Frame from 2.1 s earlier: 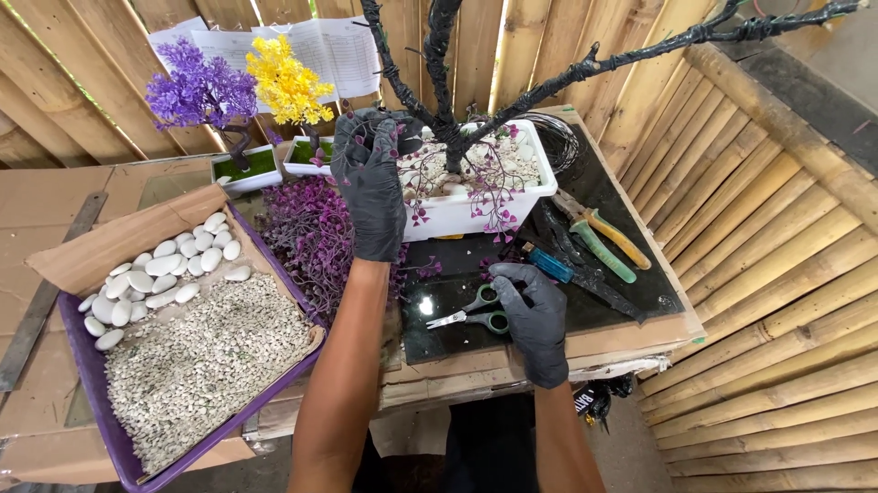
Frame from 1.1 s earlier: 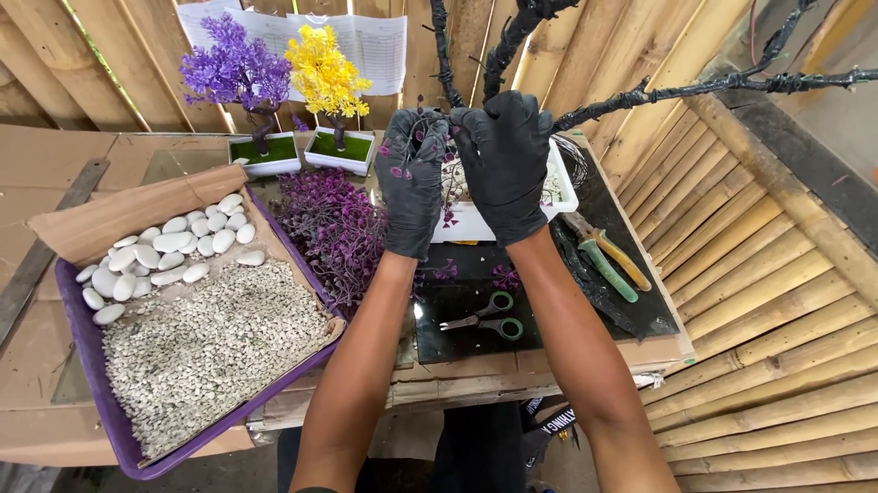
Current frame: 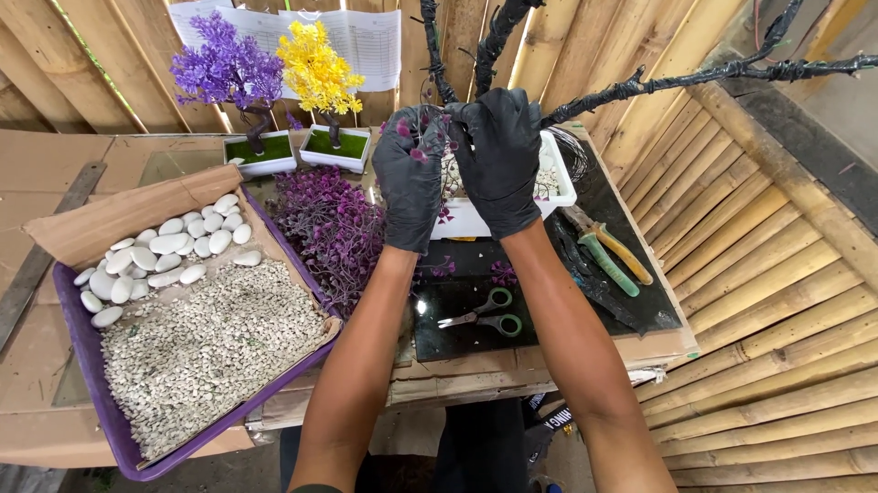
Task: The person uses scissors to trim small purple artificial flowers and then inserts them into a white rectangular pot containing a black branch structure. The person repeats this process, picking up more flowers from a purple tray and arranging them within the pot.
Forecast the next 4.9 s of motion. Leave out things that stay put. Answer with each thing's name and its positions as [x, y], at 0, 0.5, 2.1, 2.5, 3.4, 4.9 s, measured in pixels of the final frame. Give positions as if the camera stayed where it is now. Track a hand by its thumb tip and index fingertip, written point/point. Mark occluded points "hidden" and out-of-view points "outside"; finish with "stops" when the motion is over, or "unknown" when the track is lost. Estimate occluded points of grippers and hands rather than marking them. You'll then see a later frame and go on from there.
purple artificial flower sprig: [427, 134] [423, 130] [407, 143] [408, 145] [420, 143] [426, 157]
left hand: [430, 134]/[427, 128] [442, 122]/[427, 100] [397, 153]/[410, 135] [391, 161]/[409, 141] [437, 137]/[426, 125] [338, 122]/[338, 102]
right hand: [454, 120]/[455, 112] [484, 116]/[486, 97] [469, 114]/[489, 84] [466, 115]/[488, 82] [462, 120]/[486, 91] [476, 120]/[489, 85]

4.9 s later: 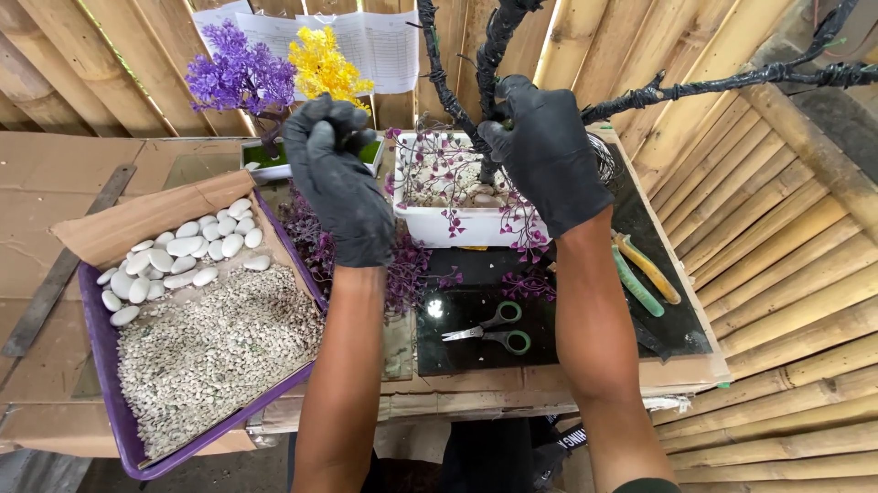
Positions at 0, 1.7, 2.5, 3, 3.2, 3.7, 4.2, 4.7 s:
left hand: [329, 128]/[329, 108] [445, 137]/[443, 131] [431, 162]/[409, 135] [401, 162]/[403, 153] [461, 145]/[424, 120] [348, 252]/[338, 229] [351, 313]/[290, 319] [333, 292]/[330, 296]
right hand: [480, 124]/[493, 87] [473, 115]/[494, 77] [478, 117]/[495, 89] [474, 118]/[487, 107] [475, 121]/[486, 109] [485, 127]/[493, 101] [530, 140]/[533, 105] [514, 204]/[518, 166]

